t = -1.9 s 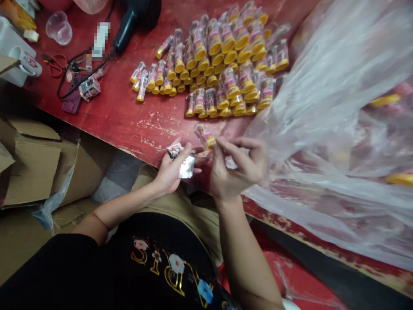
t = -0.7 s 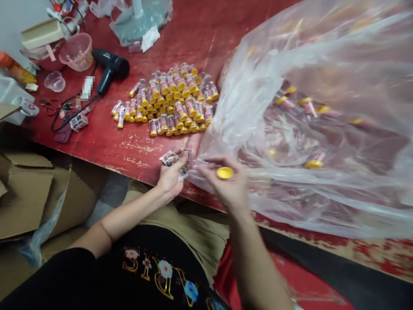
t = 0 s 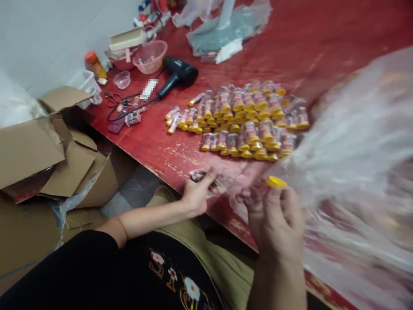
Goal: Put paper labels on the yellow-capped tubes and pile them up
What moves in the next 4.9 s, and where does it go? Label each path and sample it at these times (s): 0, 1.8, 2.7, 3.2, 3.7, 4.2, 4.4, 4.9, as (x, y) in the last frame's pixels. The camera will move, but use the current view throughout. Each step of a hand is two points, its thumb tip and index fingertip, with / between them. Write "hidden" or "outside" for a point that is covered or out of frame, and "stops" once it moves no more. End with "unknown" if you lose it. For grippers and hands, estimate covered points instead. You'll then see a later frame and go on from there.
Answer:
stack of printed labels: (203, 179) (213, 188) (216, 191) (215, 190) (217, 196) (210, 190) (211, 191) (218, 201)
yellow-capped tube: (266, 189) (272, 221) (257, 226) (269, 221) (264, 226) (262, 225) (271, 229) (278, 230)
printed label sleeve: hidden (238, 199) (244, 193) (243, 196) (243, 198) (239, 198) (239, 196) (242, 207)
left hand: (221, 163)/(209, 177) (237, 181)/(226, 186) (244, 187)/(228, 188) (248, 187)/(232, 188) (247, 190)/(236, 192) (246, 183)/(225, 188) (247, 184)/(226, 189) (253, 201)/(235, 202)
right hand: (261, 186)/(253, 184) (260, 217)/(280, 218) (254, 212)/(251, 210) (263, 210)/(259, 215) (248, 208)/(246, 203) (261, 208)/(257, 215) (297, 221)/(281, 221) (286, 221)/(287, 232)

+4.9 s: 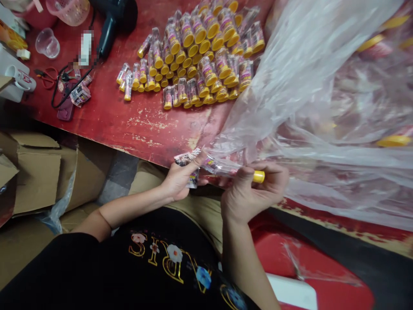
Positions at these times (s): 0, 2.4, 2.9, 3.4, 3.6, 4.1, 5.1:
stack of printed labels: (188, 164) (177, 136) (177, 141) (183, 148) (187, 148) (189, 151) (172, 116)
yellow-capped tube: hidden hidden (224, 147) (261, 149) (235, 155) (213, 151) (193, 83)
printed label sleeve: hidden hidden (201, 139) (212, 144) (216, 144) (211, 149) (192, 81)
left hand: (217, 153)/(204, 159) (194, 116)/(185, 125) (200, 114)/(187, 135) (207, 119)/(195, 141) (212, 123)/(198, 142) (217, 139)/(207, 145) (182, 92)/(180, 91)

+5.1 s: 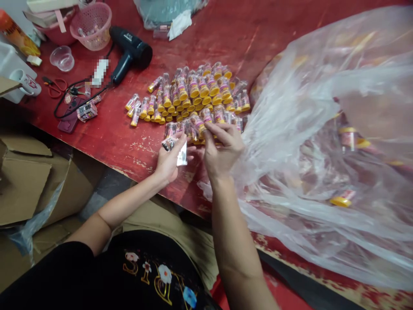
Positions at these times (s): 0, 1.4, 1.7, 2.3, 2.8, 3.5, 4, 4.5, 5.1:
stack of printed labels: (176, 149) (193, 167) (180, 175) (193, 186) (196, 191) (175, 168) (194, 170) (191, 178) (196, 186)
yellow-capped tube: hidden (228, 186) (241, 183) (244, 204) (221, 193) (232, 116) hidden hidden hidden
yellow-capped tube: hidden hidden hidden hidden hidden hidden (409, 152) (229, 189) (242, 199)
printed label sleeve: hidden hidden (201, 181) (219, 186) (219, 191) (232, 114) hidden hidden hidden
left hand: (188, 132)/(186, 129) (220, 159)/(202, 143) (208, 162)/(193, 168) (220, 170)/(204, 174) (233, 190)/(212, 183) (191, 159)/(186, 156) (214, 158)/(200, 161) (215, 166)/(198, 167) (224, 171)/(203, 177)
right hand: (207, 132)/(205, 125) (216, 181)/(221, 176) (238, 183)/(235, 175) (235, 206)/(257, 198) (223, 203)/(232, 195) (248, 122)/(248, 110) (330, 141)/(340, 142) (218, 175)/(213, 179) (226, 185)/(221, 187)

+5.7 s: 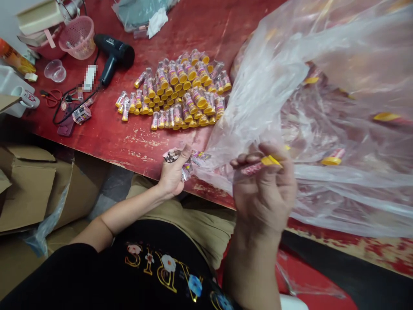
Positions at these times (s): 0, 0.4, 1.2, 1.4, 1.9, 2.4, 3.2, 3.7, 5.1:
stack of printed labels: (177, 162) (182, 165) (188, 169) (190, 168) (188, 162) (187, 164) (151, 151) hidden (187, 159)
yellow-capped tube: (259, 166) (222, 166) (249, 172) (247, 175) (214, 172) (210, 170) (190, 110) hidden hidden
printed label sleeve: (201, 158) (203, 161) (211, 164) (212, 163) (213, 162) (212, 166) (189, 108) hidden hidden
printed label sleeve: hidden hidden hidden hidden hidden hidden hidden (203, 149) (222, 157)
left hand: (198, 138)/(186, 156) (203, 145)/(192, 156) (205, 146)/(199, 159) (208, 148)/(202, 159) (214, 151)/(196, 168) (211, 159)/(196, 169) (169, 139)/(164, 144) unknown
right hand: (265, 163)/(256, 152) (210, 161)/(215, 160) (254, 175)/(259, 158) (241, 176)/(260, 168) (220, 184)/(224, 170) (216, 176)/(223, 171) (188, 121)/(187, 117) (203, 150)/(207, 146) (264, 180)/(281, 167)

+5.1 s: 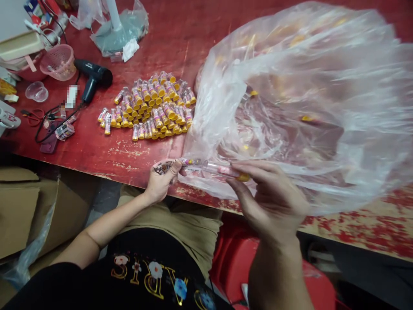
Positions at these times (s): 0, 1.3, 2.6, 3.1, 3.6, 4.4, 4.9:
stack of printed labels: (165, 167) (157, 171) (158, 163) (154, 168) (149, 169) (157, 166) (157, 166)
yellow-capped tube: (227, 171) (175, 168) hidden hidden hidden hidden hidden
yellow-capped tube: (311, 120) (311, 120) hidden (189, 166) (186, 158) (186, 170) (180, 172)
printed label sleeve: (192, 163) (173, 165) hidden hidden hidden hidden hidden
printed label sleeve: hidden hidden hidden (169, 161) (168, 165) (170, 160) (170, 153)
left hand: (181, 160)/(180, 171) (179, 171)/(170, 172) (165, 151)/(161, 155) (165, 152)/(162, 158) (160, 153)/(158, 166) (174, 160)/(169, 169) (176, 163)/(170, 174)
right hand: (226, 180)/(233, 168) (184, 179)/(184, 170) unknown

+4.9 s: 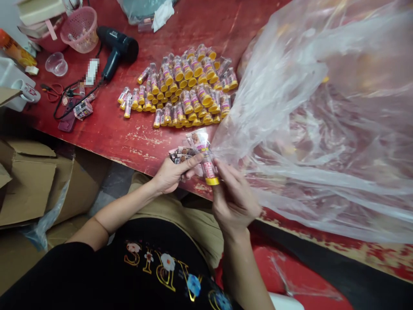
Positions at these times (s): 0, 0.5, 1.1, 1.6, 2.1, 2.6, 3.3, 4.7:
stack of printed labels: (183, 156) (186, 166) (184, 165) (155, 155) (162, 152) (167, 152) (192, 144) (191, 157)
yellow-capped tube: (208, 166) (209, 162) (204, 156) (182, 100) hidden hidden hidden hidden
yellow-capped tube: hidden hidden hidden hidden hidden hidden (362, 105) (337, 126)
large clear plastic bag of tubes: (326, 121) (326, 121) (326, 121) (326, 121) (380, 110) outside outside outside
printed label sleeve: (200, 142) (205, 155) (202, 152) (182, 98) hidden hidden hidden hidden
left hand: (211, 155)/(195, 166) (218, 176)/(205, 170) (214, 173)/(200, 168) (163, 144)/(164, 144) (179, 140)/(171, 144) (187, 142)/(176, 146) (219, 140)/(205, 142) (213, 139)/(201, 146)
right hand: (212, 181)/(218, 165) (211, 170)/(219, 168) (206, 164)/(212, 170) (184, 110)/(177, 109) unknown

